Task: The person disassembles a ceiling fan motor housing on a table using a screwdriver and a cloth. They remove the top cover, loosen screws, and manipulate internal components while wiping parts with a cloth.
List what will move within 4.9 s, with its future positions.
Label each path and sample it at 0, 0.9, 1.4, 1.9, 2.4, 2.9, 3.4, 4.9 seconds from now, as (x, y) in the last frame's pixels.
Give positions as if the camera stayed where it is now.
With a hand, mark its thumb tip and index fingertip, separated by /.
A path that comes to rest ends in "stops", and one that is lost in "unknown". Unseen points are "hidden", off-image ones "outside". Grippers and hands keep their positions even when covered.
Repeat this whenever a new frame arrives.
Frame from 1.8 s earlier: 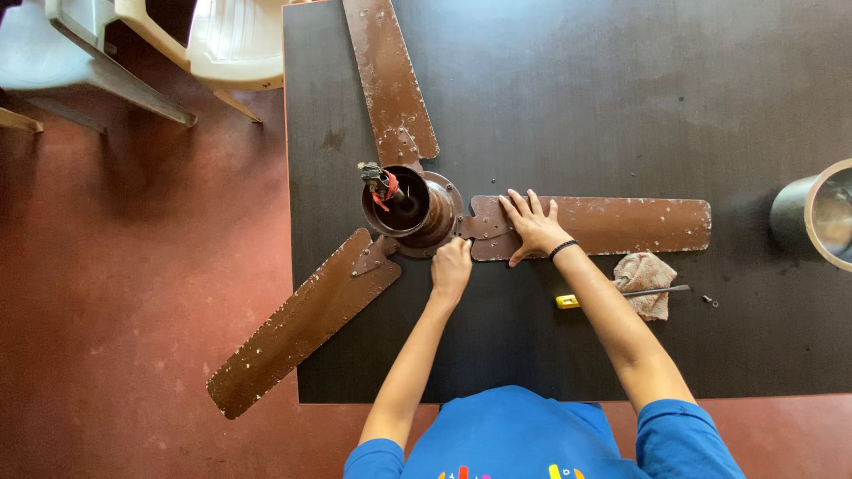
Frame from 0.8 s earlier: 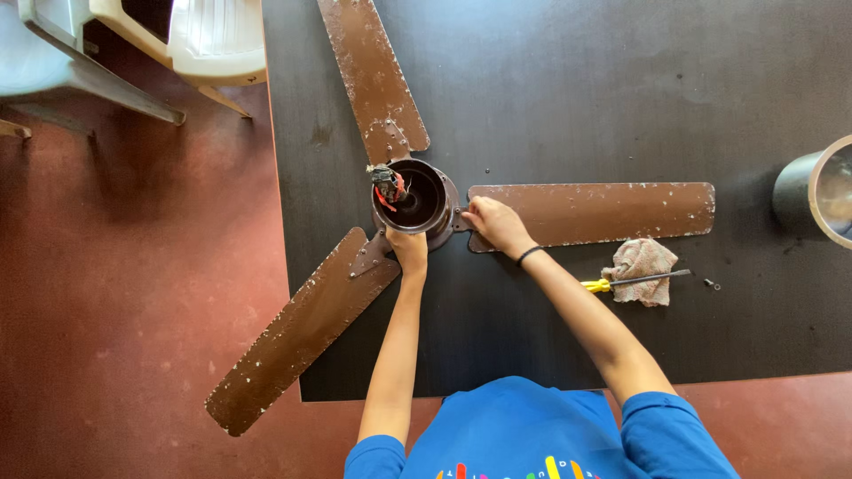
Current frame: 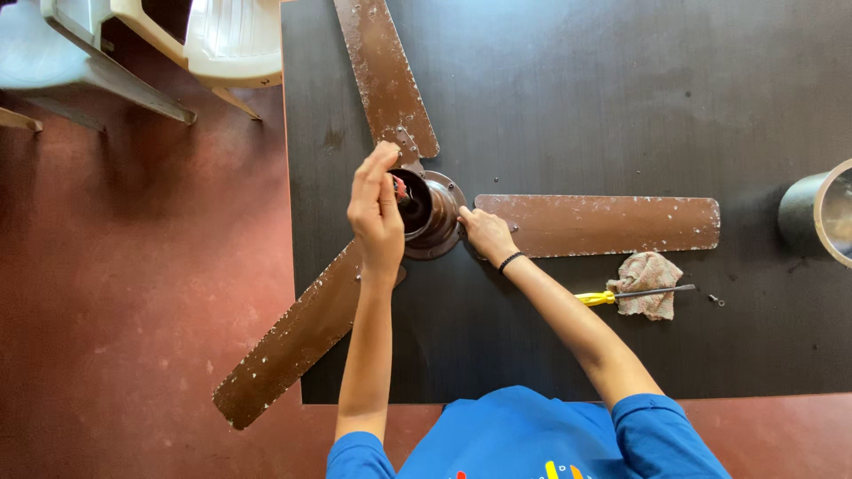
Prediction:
left hand: (390, 179)/(388, 152) (431, 192)/(437, 178) (441, 194)/(446, 182) (443, 196)/(447, 184) (443, 195)/(448, 183) (440, 193)/(446, 183) (442, 193)/(447, 184) (403, 190)/(410, 180)

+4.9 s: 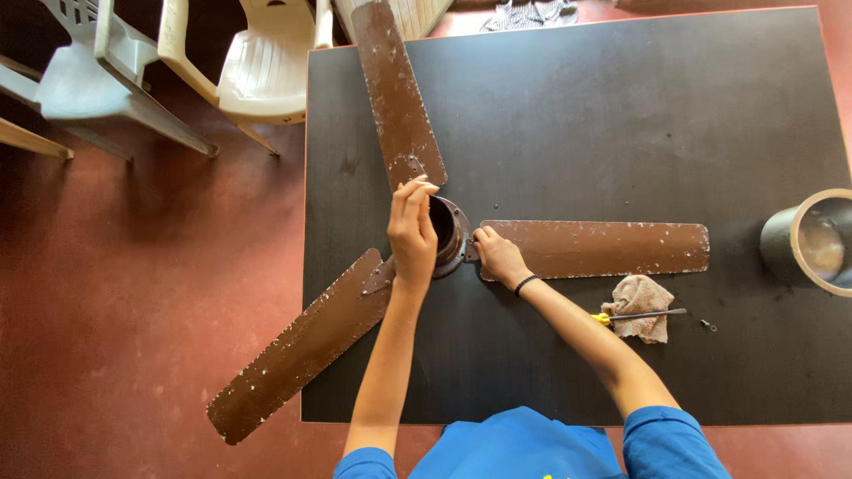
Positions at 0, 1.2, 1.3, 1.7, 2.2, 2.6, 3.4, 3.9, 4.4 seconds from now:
small metal screw: hidden (501, 259) (501, 258) (517, 258) (558, 273) (614, 293) (722, 309) (713, 316) (714, 319)
left hand: (425, 195)/(431, 186) (385, 198)/(387, 186) (383, 204)/(382, 191) (435, 270)/(439, 265) (528, 292)/(533, 290) (612, 298)/(609, 291) (691, 308)/(687, 305) (670, 308)/(669, 304) (658, 308)/(659, 303)
right hand: (475, 244)/(476, 237) (504, 265)/(505, 259) (506, 265)/(506, 260) (521, 268)/(523, 263) (562, 279)/(562, 272) (626, 301)/(627, 294) (735, 320)/(732, 309) stops

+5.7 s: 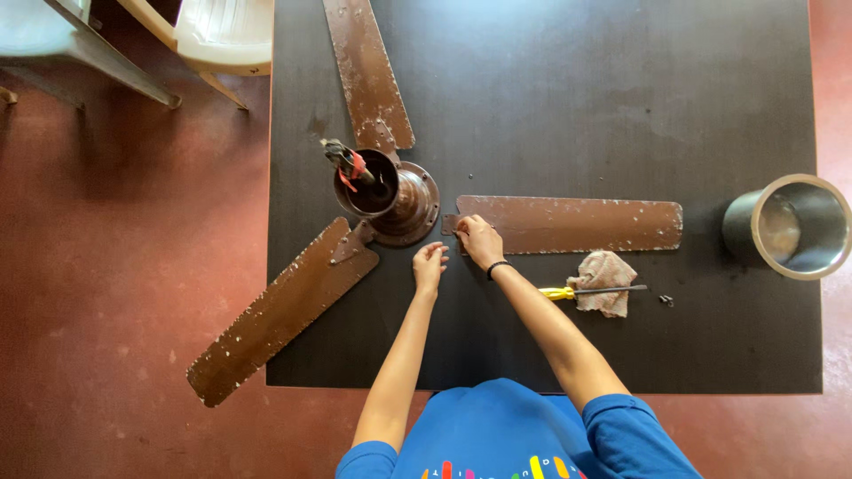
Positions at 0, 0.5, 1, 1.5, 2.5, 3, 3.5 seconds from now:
yellow-handled screwdriver: (592, 290) (592, 290) (592, 290) (592, 290) (592, 290) (588, 289) (557, 265)
small metal washer: hidden (461, 229) (503, 238) (591, 259) (687, 300) stops
left hand: (439, 245)/(442, 240) (440, 245)/(445, 241) (485, 240)/(489, 237) (582, 255)/(580, 256) (615, 282)/(612, 280) (569, 297)/(569, 282) (532, 282)/(531, 269)
right hand: (458, 232)/(461, 227) (462, 228)/(466, 225) (510, 235)/(507, 233) (602, 267)/(602, 259) (685, 305)/(686, 297) (645, 291)/(643, 284) (623, 264)/(629, 251)

